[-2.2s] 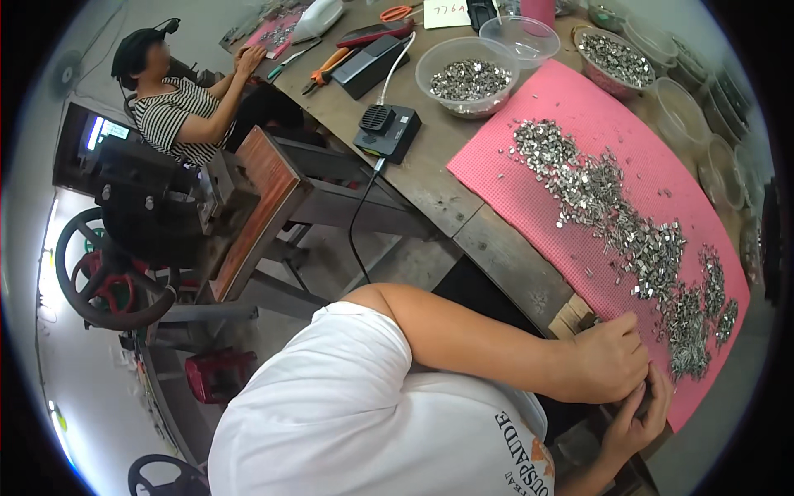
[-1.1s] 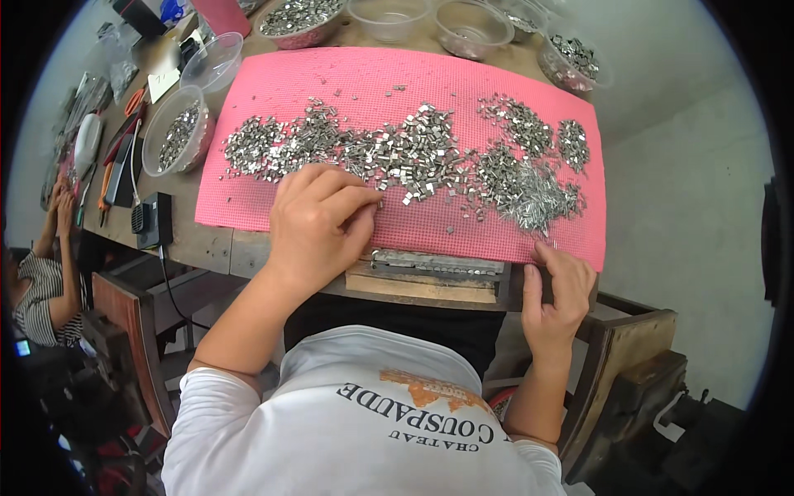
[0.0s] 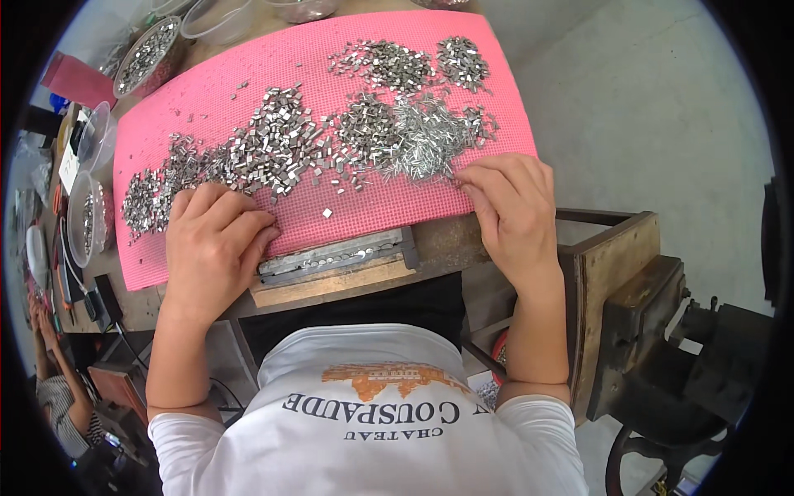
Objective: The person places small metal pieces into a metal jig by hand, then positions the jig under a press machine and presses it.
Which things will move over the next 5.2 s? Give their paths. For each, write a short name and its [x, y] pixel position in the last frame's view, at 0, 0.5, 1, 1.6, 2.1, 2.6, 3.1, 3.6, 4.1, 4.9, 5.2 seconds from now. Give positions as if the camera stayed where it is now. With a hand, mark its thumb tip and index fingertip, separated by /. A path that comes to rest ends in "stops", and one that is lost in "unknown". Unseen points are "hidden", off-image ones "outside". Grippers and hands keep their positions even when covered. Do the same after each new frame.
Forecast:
left hand: [266, 230]/[262, 224] [261, 230]/[262, 222] [266, 226]/[266, 221] [346, 255]/[348, 247] [348, 253]/[348, 248] [346, 260]/[353, 249] [349, 235]/[354, 215] [360, 184]/[360, 181] [346, 193]/[341, 184] [339, 195]/[344, 187] [325, 198]/[353, 187]
right hand: [469, 190]/[465, 175] [449, 190]/[431, 181] [438, 184]/[430, 178] [405, 249]/[400, 243] [394, 249]/[390, 240] [385, 259]/[379, 239] [412, 240]/[403, 215] [435, 191]/[431, 179] [423, 182]/[425, 180] [452, 208]/[463, 204] [448, 215]/[457, 210]

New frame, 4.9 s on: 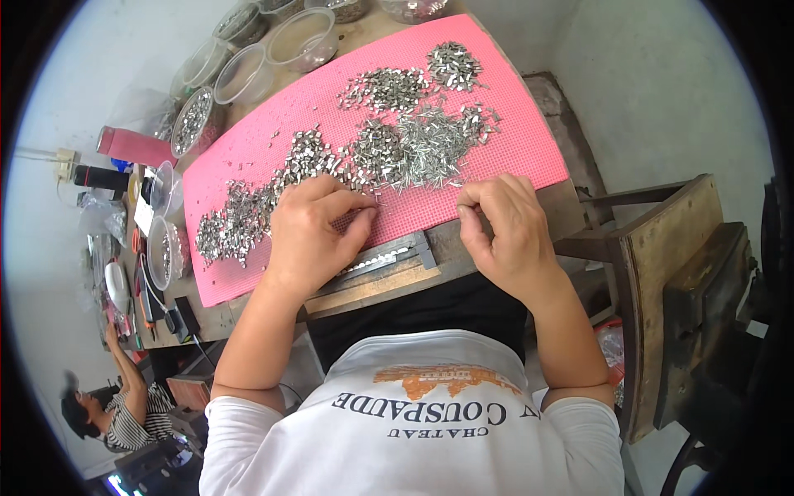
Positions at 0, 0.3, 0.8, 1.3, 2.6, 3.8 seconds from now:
long grey metal jig: [370, 263] [370, 263] [370, 263] [370, 263] [370, 263] [435, 315]
left hand: [363, 212]/[366, 204] [351, 216]/[374, 204] [367, 219]/[381, 199] [378, 215]/[380, 209] [371, 259]/[372, 250] [406, 315]/[428, 277]
right hand: [464, 209]/[466, 204] [462, 217]/[464, 210] [452, 227]/[459, 221] [453, 236]/[453, 229] [411, 254]/[404, 243] [471, 315]/[451, 289]

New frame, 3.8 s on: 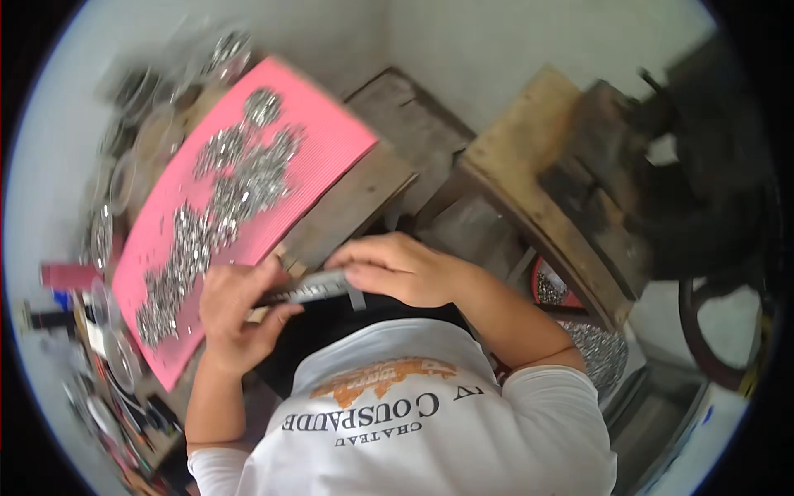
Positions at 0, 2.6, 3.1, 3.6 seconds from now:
long grey metal jig: [310, 289] [561, 139] [582, 136] [563, 212]
dark press handwheel: [726, 325] [733, 327] [735, 328] [743, 335]
left hand: [301, 305]/[282, 258] [570, 161]/[551, 78] [626, 174]/[636, 92] [550, 217]/[520, 161]

